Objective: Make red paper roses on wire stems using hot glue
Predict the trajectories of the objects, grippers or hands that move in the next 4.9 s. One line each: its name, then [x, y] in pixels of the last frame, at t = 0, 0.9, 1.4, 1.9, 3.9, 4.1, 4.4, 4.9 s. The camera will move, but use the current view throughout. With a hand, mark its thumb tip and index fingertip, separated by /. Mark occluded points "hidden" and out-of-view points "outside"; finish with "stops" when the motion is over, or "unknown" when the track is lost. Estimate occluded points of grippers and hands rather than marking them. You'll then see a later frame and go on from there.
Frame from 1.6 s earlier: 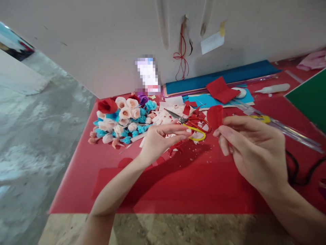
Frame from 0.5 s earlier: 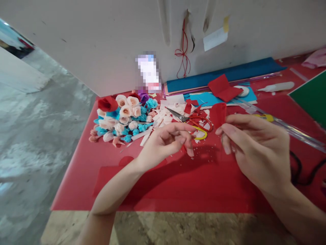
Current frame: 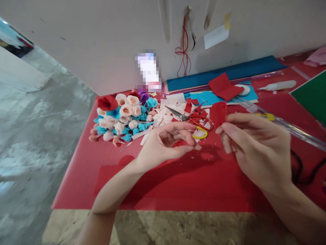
red paper rosebud on wire stem: [218, 115] [215, 119] [220, 180] [197, 191] hidden [224, 182] [240, 152] [232, 141]
left hand: [193, 147]/[197, 129] [186, 136]/[192, 152] [192, 147]/[198, 151] [189, 154]/[195, 166] [192, 158]/[196, 162] [192, 154]/[197, 158] [188, 151]/[194, 159] [192, 158]/[190, 156]
right hand: [223, 124]/[223, 122] [221, 131]/[221, 127] [211, 168]/[215, 164] [206, 189]/[199, 185] unknown

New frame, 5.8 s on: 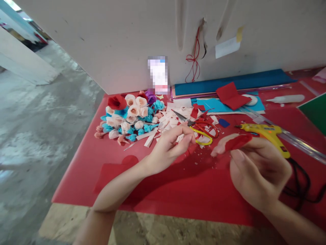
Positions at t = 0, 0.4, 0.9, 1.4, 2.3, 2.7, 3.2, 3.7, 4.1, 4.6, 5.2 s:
red paper rosebud on wire stem: [238, 142] [231, 140] [206, 142] [202, 147] [199, 149] [198, 145] [202, 143] [208, 145] [206, 146] [210, 159] [228, 158]
left hand: [192, 136]/[191, 146] [199, 140]/[188, 147] [192, 135]/[194, 137] [198, 150]/[209, 160] [206, 155]/[206, 153] [202, 151]/[206, 151] [202, 149]/[210, 148] [206, 153]/[208, 149] [203, 150]/[206, 150] [203, 162]/[202, 164] [194, 142]/[199, 148]
right hand: [231, 153]/[234, 144] [229, 148]/[228, 141] [209, 148]/[209, 150] [207, 155]/[208, 152] [203, 157]/[204, 154] [203, 157]/[202, 152] [201, 153]/[204, 154] [203, 153]/[205, 154] [204, 154]/[205, 150] [208, 162]/[206, 161] [223, 157]/[226, 161]

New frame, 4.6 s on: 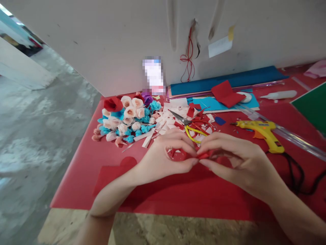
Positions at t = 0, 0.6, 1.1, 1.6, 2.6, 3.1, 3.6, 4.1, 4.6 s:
red paper rosebud on wire stem: [203, 156] [220, 154] [215, 145] [206, 149] [217, 137] [220, 138] [213, 145] [204, 145] [202, 143]
left hand: [197, 159]/[196, 162] [188, 140]/[193, 146] [194, 144]/[202, 132] [203, 156]/[209, 151] [165, 130]/[165, 135] [178, 120]/[171, 131] [185, 128]/[193, 125] [200, 151]/[204, 148] [198, 147]/[203, 144]
right hand: [201, 159]/[200, 158] [216, 153]/[218, 157] [214, 145]/[216, 145] [206, 147]/[208, 149] [217, 135]/[223, 137] [221, 138]/[225, 138] [210, 143]/[213, 145] [205, 144]/[207, 145] [204, 143]/[203, 143]

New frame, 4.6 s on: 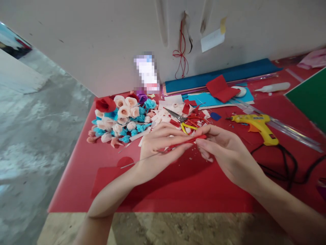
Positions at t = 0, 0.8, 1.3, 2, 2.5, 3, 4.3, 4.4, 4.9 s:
red paper rosebud on wire stem: [194, 140] [194, 140] [193, 139] [200, 152] [201, 153] [201, 154] [198, 148] stops
left hand: [190, 144]/[194, 141] [191, 145]/[197, 142] [189, 144]/[195, 143] [194, 158]/[203, 153] [196, 157]/[201, 158] [197, 157]/[200, 158] [194, 155]/[197, 153] [192, 154]/[195, 151] [193, 154]/[196, 149]
right hand: [195, 140]/[195, 139] [192, 148]/[195, 148] [200, 149]/[199, 150] [200, 150]/[199, 160] [202, 152]/[199, 161] unknown

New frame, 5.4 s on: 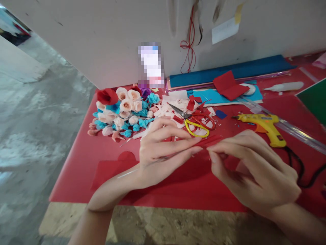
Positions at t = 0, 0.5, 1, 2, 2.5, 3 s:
red paper rosebud on wire stem: [205, 142] [190, 119] [193, 124] [210, 152] [200, 145] [200, 143]
yellow hot glue gun: [265, 122] [265, 122] [265, 122] [265, 122] [265, 122] [296, 113]
left hand: [199, 148]/[209, 144] [182, 125]/[189, 123] [185, 128]/[189, 129] [202, 155]/[207, 156] [195, 147]/[197, 151] [193, 144]/[201, 150]
right hand: [212, 147]/[212, 153] [200, 138]/[193, 141] [200, 135]/[195, 134] [214, 156]/[225, 134] [286, 121]/[289, 115] [272, 125]/[270, 122]

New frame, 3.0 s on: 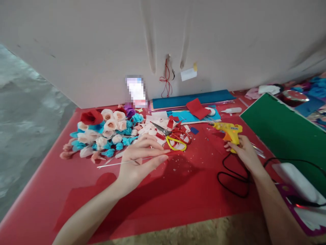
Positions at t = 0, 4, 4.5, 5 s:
red paper rosebud on wire stem: [171, 154] [159, 152] [159, 151] [160, 149]
left hand: [166, 155]/[171, 159] [155, 153]/[156, 152] [155, 153]/[156, 154] [158, 150]/[158, 152]

